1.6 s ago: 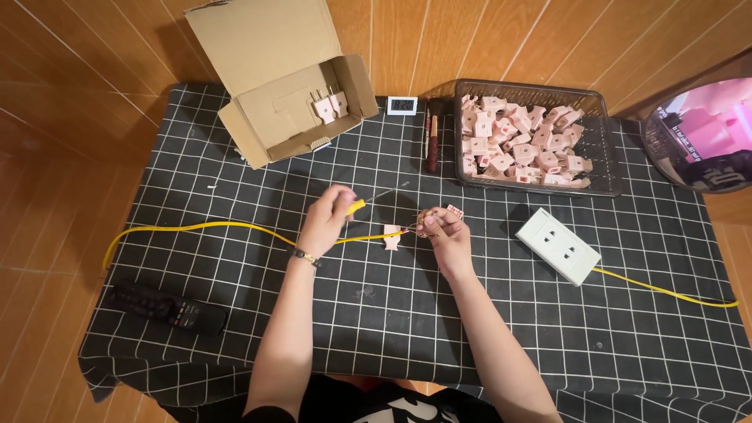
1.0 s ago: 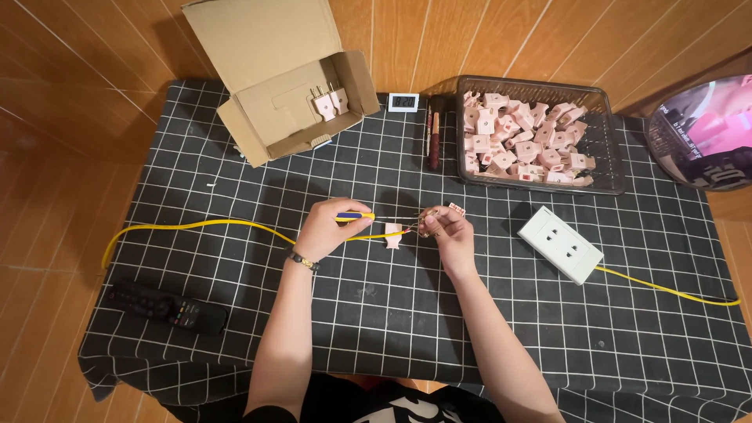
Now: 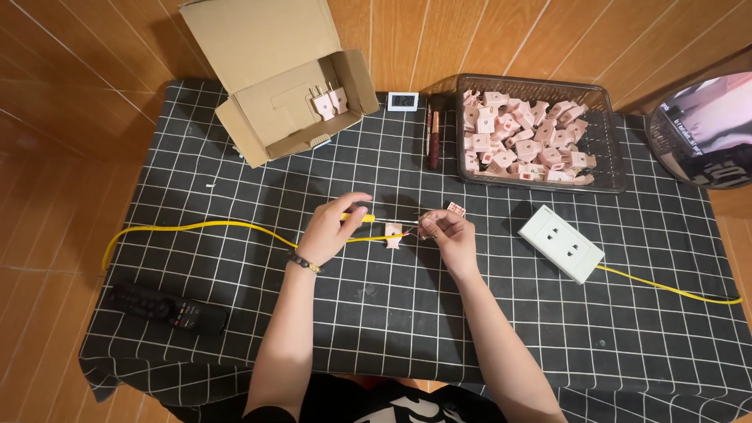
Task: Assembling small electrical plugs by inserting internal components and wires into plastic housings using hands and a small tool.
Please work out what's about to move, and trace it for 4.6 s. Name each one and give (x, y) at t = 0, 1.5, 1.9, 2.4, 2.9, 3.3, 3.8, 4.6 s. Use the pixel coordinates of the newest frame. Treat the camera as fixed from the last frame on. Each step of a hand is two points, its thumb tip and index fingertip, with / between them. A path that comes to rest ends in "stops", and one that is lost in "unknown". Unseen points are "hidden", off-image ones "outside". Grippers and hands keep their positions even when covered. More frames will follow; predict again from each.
yellow-handled screwdriver: (369, 219) (377, 221) (343, 198) (336, 197) stops
yellow cable with metal prongs: (261, 228) (260, 227) (258, 227) (259, 225) (269, 232) (272, 235) (273, 234) (267, 262)
pink plug housing base: (456, 209) (456, 209) (456, 209) (450, 216) (453, 213) (448, 209) (443, 209) (411, 236)
left hand: (363, 209)/(370, 197) (371, 223)/(386, 216) (339, 202)/(337, 191) (393, 225)/(398, 218) (408, 228)/(416, 215) (413, 235)/(426, 223) (412, 235)/(426, 223) (403, 228)/(419, 223)
right hand: (423, 219)/(425, 218) (426, 219)/(427, 218) (430, 212)/(431, 212) (454, 203)/(454, 201) (445, 218)/(457, 202) (442, 207)/(441, 198) (433, 215)/(429, 203) (405, 239)/(399, 249)

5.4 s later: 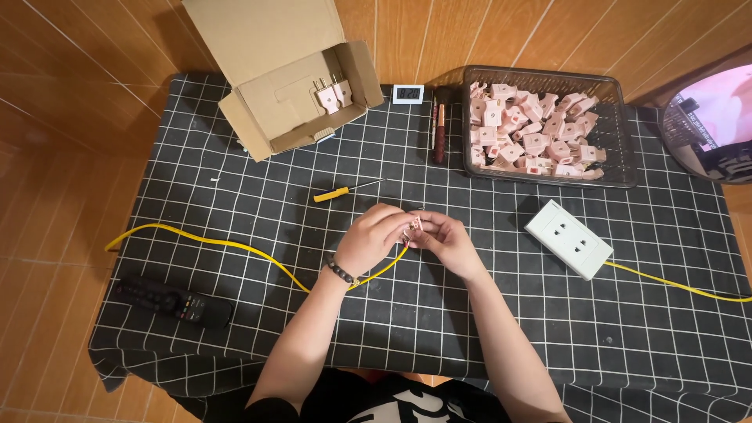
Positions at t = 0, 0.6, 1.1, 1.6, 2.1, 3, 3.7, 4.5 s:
yellow cable with metal prongs: (270, 258) (270, 261) (271, 260) (271, 261) (271, 260) (272, 261) (282, 240) (277, 260)
pink plug housing base: (412, 229) (412, 229) (412, 228) (410, 227) (410, 225) (413, 231) (435, 215) (412, 233)
left hand: (405, 224)/(413, 217) (406, 224)/(411, 218) (405, 224)/(413, 218) (405, 223)/(411, 216) (404, 220)/(409, 214) (408, 221)/(412, 208) (424, 237)/(422, 240) (401, 217)/(406, 214)
right hand: (413, 234)/(408, 214) (405, 236)/(402, 215) (405, 234)/(403, 213) (415, 223)/(406, 212) (410, 228)/(405, 216) (411, 231)/(407, 228) (442, 210)/(436, 210) (410, 228)/(405, 227)

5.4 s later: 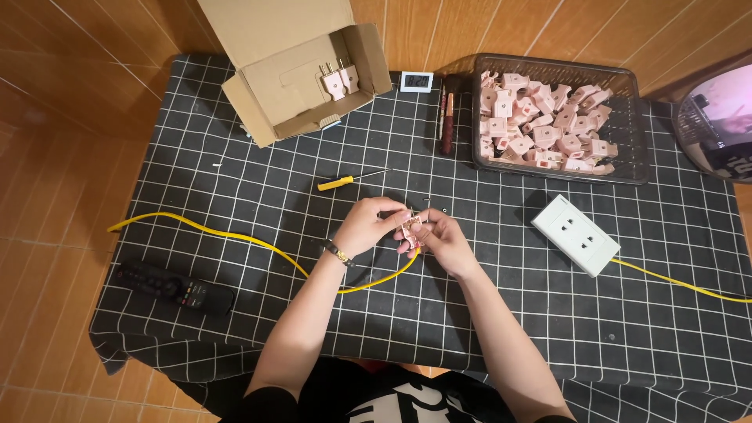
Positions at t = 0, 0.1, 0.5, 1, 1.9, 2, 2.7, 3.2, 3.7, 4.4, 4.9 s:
yellow cable with metal prongs: (280, 251) (279, 252) (279, 250) (280, 237) (278, 239) (278, 240) (278, 241) (274, 249) (283, 229) (293, 229) (287, 233)
pink plug housing base: (412, 229) (413, 229) (420, 221) (434, 211) (430, 215) (431, 214) (428, 209) (417, 222) (456, 199) (465, 197) (451, 193)
pink plug housing cover: hidden hidden hidden (391, 216) (425, 213) (425, 212) (426, 206) (415, 221) (455, 196) (465, 196) (450, 192)
left hand: (409, 214)/(411, 210) (410, 213)/(413, 209) (408, 204)/(412, 208) (394, 224)/(400, 193) (427, 229)/(430, 212) (426, 229)/(430, 212) (425, 227)/(433, 211) (425, 213)/(430, 200) (406, 205)/(409, 198) (437, 227)/(445, 217) (416, 220)/(424, 218)
right hand: (411, 224)/(406, 224) (410, 224)/(407, 222) (417, 218)/(414, 214) (431, 208)/(427, 204) (424, 221)/(421, 201) (422, 223)/(420, 199) (423, 216)/(419, 198) (407, 227)/(405, 206) (451, 202)/(443, 203) (461, 200)/(453, 204) (445, 201)/(442, 195)

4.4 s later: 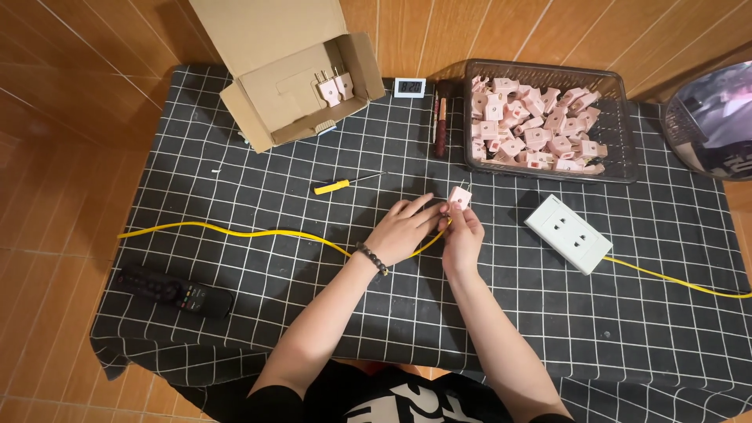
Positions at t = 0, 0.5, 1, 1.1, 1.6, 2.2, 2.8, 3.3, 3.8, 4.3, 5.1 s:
yellow cable with metal prongs: (290, 233) (285, 237) (275, 249) stops
pink plug housing base: (459, 199) (445, 195) (418, 208) (417, 208) (422, 206) (423, 207) (420, 208) (431, 209) (423, 215) stops
pink plug housing cover: (459, 197) (444, 194) (417, 207) stops
left hand: (432, 229)/(440, 218) (412, 223)/(420, 220) (401, 208)/(384, 201) (403, 207)/(387, 201) (413, 208)/(400, 202) (414, 208)/(401, 200) (417, 210)/(403, 202) (416, 211)/(404, 196) (414, 213)/(403, 194) (412, 213)/(403, 195) (420, 216)/(416, 200)
right hand: (455, 201)/(447, 205) (440, 203)/(437, 197) (415, 216)/(415, 202) (415, 216)/(415, 202) (417, 214)/(419, 202) (419, 213)/(420, 203) (415, 215)/(419, 205) (432, 213)/(422, 200) (425, 218)/(415, 205) (425, 217)/(416, 204) (428, 213)/(416, 203)

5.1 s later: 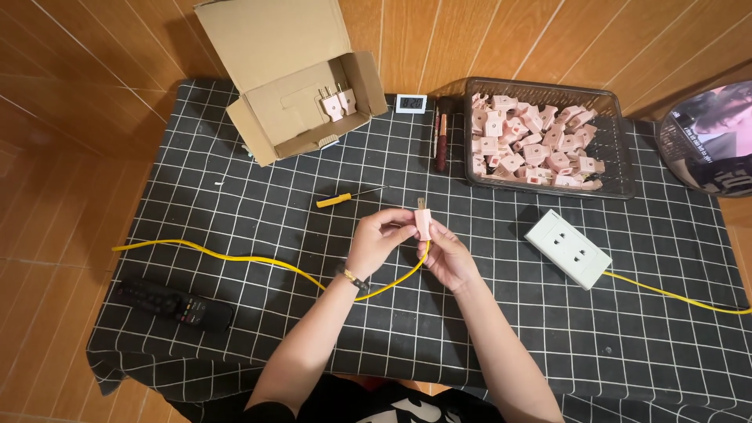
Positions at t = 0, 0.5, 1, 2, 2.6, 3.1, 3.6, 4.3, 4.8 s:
pink plug housing base: (425, 223) (430, 223) (431, 226) (453, 210) (451, 209) (429, 218) (426, 218) (434, 215) (453, 210)
pink plug housing cover: (421, 223) (425, 224) (427, 227) (448, 210) (449, 209) (429, 218) (426, 217) (433, 213) (453, 208)
left hand: (421, 229)/(417, 213) (418, 227)/(421, 210) (420, 225)/(422, 215) (400, 222)/(404, 220) (421, 249)/(416, 249) (413, 219)/(417, 214) (416, 216)/(423, 216) (413, 216)/(418, 215) (415, 232)/(423, 227)
right hand: (428, 226)/(417, 216) (433, 226)/(422, 229) (434, 230)/(422, 231) (458, 215)/(438, 207) (451, 215)/(444, 212) (426, 228)/(427, 215) (423, 227)/(423, 214) (431, 223)/(428, 217) (449, 216)/(446, 215)

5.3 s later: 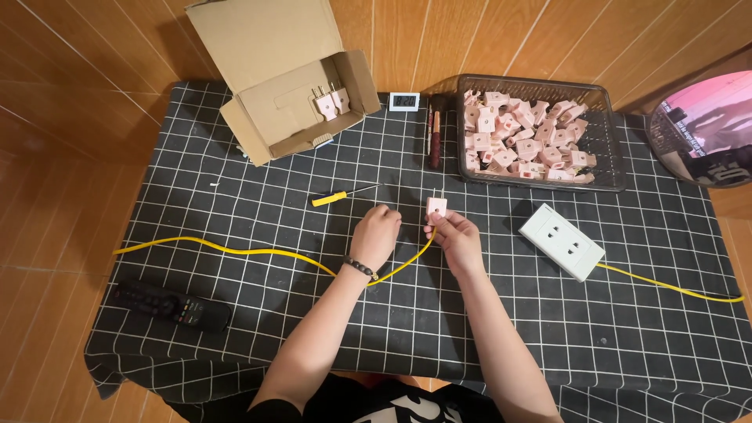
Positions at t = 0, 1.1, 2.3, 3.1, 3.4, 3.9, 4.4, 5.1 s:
yellow-handled screwdriver: (338, 195) (338, 195) (338, 195) (339, 197) (367, 193) (392, 217) stops
pink plug housing base: (437, 208) (416, 217) (410, 220) (438, 206) (445, 202) (444, 202) (442, 203) (440, 211)
pink plug housing cover: (437, 207) (415, 216) (409, 220) (438, 206) (445, 202) (443, 202) (440, 203) (435, 212)
left hand: (401, 222)/(396, 223) (409, 220)/(410, 216) (412, 220)/(413, 213) (335, 204)/(331, 185) (351, 193)/(362, 185) (398, 221)/(397, 210) (400, 223)/(396, 216) (387, 218)/(390, 205)
right hand: (433, 213)/(431, 214) (407, 227)/(413, 218) (401, 234)/(407, 219) (431, 215)/(431, 208) (438, 210)/(440, 204) (436, 210)/(440, 204) (433, 212)/(440, 208) (429, 218)/(440, 214)

